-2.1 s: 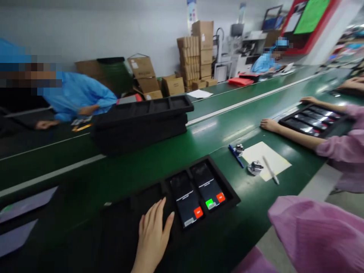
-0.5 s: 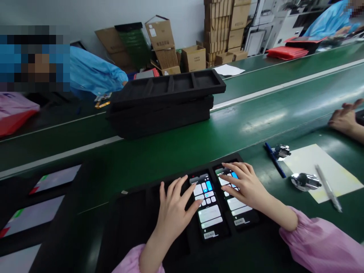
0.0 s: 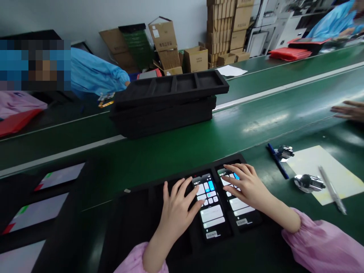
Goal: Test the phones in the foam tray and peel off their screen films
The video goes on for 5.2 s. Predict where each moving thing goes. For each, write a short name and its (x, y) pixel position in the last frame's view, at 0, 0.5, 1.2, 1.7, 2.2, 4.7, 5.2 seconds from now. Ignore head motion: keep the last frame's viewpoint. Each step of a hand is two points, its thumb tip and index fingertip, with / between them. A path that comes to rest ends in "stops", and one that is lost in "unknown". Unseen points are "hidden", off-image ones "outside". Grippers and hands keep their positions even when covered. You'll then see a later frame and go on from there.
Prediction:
right hand: (224, 184)/(222, 179) (225, 184)/(222, 179) (230, 181)/(224, 177) (244, 177)/(235, 174) (245, 177)/(235, 171) (203, 228)/(202, 221) unknown

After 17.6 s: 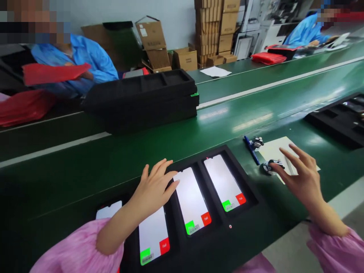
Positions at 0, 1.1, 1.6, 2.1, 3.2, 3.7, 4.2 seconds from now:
clear screen film: (224, 182) (224, 182) (222, 182) (221, 182) (211, 161) (221, 180) (215, 178)
clear screen film: (192, 200) (192, 200) (192, 200) (192, 200) (192, 200) (192, 200) (176, 238)
left hand: (175, 178)/(175, 175) (231, 211)/(236, 206) unknown
right hand: (269, 161)/(269, 149) (239, 210)/(247, 222) unknown

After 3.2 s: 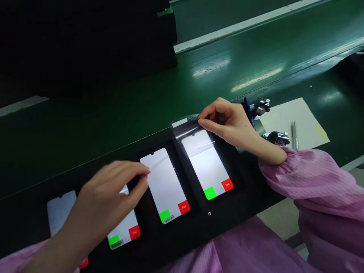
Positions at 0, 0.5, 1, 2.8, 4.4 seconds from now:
clear screen film: (195, 138) (206, 165) (201, 159) stops
clear screen film: (165, 186) (165, 186) (131, 227) (163, 186) (163, 186)
clear screen film: (122, 220) (122, 220) (122, 220) (87, 257) (124, 212)
clear screen film: (61, 214) (61, 214) (61, 214) (61, 214) outside
right hand: (198, 121)/(200, 122) (215, 171)/(215, 176) (184, 226)/(191, 229) outside unknown

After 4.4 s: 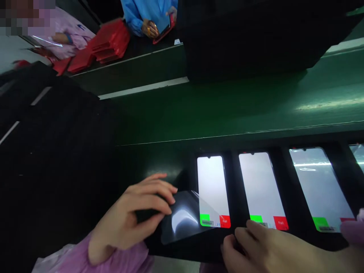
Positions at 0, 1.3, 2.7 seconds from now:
clear screen film: (185, 218) (209, 163) (228, 189)
left hand: (161, 207)/(170, 218) (185, 181)/(188, 178) (243, 222)/(248, 202)

